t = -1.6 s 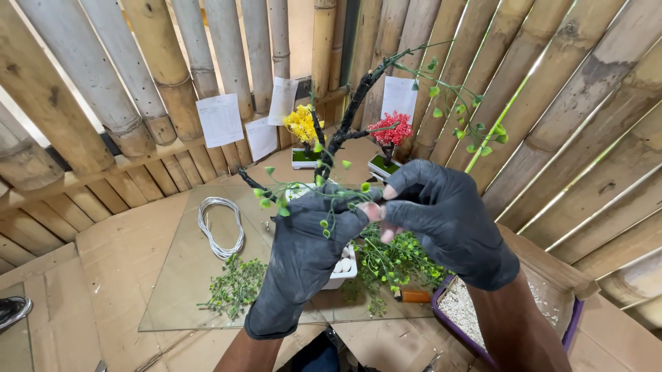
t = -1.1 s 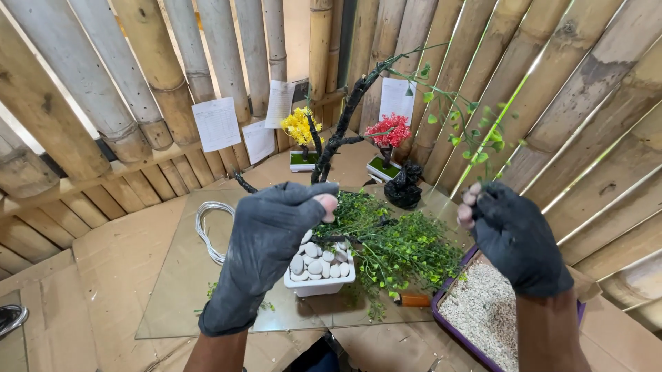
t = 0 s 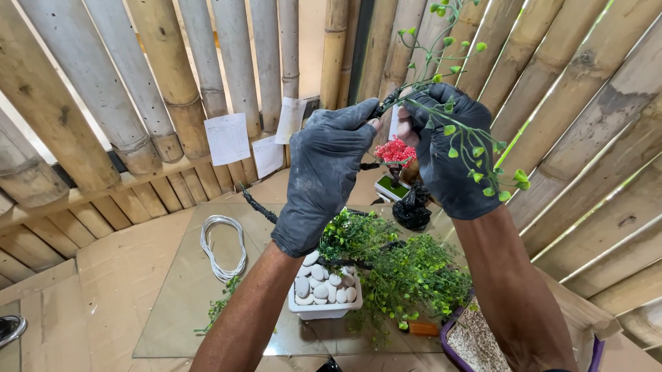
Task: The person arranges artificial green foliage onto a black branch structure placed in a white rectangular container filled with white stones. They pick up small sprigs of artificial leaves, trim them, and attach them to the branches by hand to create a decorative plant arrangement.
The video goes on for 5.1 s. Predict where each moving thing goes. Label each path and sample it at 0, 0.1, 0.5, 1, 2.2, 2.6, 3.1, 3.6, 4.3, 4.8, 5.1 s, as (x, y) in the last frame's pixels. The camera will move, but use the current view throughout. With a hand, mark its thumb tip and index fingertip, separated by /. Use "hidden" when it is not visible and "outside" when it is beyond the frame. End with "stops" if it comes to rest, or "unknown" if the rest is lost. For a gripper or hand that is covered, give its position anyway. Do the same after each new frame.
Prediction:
green artificial sprig with round leaves: (434, 46) (435, 45) (433, 46) (427, 49) (433, 58) (425, 57) (423, 60) (419, 58) (412, 55) stops
left hand: (384, 119)/(373, 98) (385, 118)/(373, 101) (386, 120)/(376, 103) (384, 121)/(375, 103) (381, 124)/(375, 103) (382, 126)/(380, 107) stops
right hand: (405, 99)/(401, 105) (403, 98)/(398, 101) (403, 90)/(395, 99) (407, 93)/(399, 105) (404, 102)/(401, 100) (406, 102)/(401, 99) (403, 108)/(402, 100) (404, 115)/(401, 107) (406, 119)/(402, 112) (402, 115)/(401, 109) (403, 106)/(397, 111)

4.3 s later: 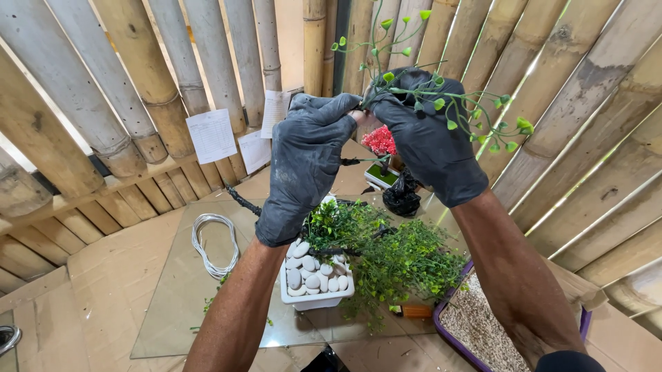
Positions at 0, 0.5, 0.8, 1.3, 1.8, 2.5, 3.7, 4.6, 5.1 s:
green artificial sprig with round leaves: hidden hidden hidden hidden hidden hidden (387, 319) (398, 328) (390, 317)
left hand: (364, 114)/(357, 95) (363, 112)/(355, 96) (362, 113)/(354, 96) (361, 116)/(358, 100) (362, 115)/(362, 100) (367, 110)/(358, 91) outside/(334, 356) (380, 327)/(367, 310) (374, 332)/(371, 319)
right hand: (381, 103)/(377, 97) (377, 100)/(375, 94) (375, 90)/(370, 96) (373, 88)/(367, 90) (375, 97)/(371, 91) (391, 105)/(385, 103) (388, 326)/(395, 327) (412, 345)/(415, 337) (420, 303)/(396, 320)

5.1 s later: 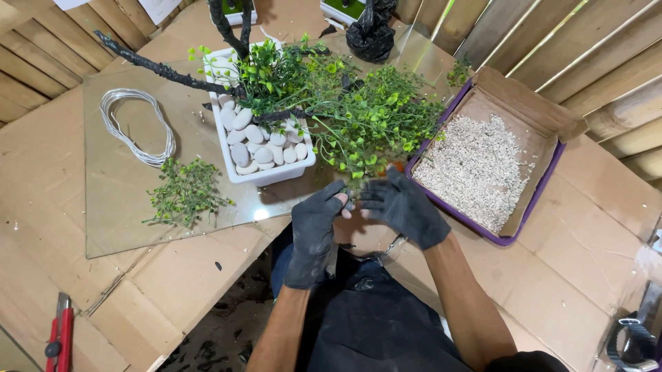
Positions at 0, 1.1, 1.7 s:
green artificial sprig with round leaves: (358, 180) (487, 126) (511, 61)
left hand: (341, 198)/(337, 185) (384, 201)/(412, 185) (372, 165)/(372, 130)
right hand: (390, 162)/(364, 183) (410, 180)/(394, 164) (430, 110)/(427, 93)

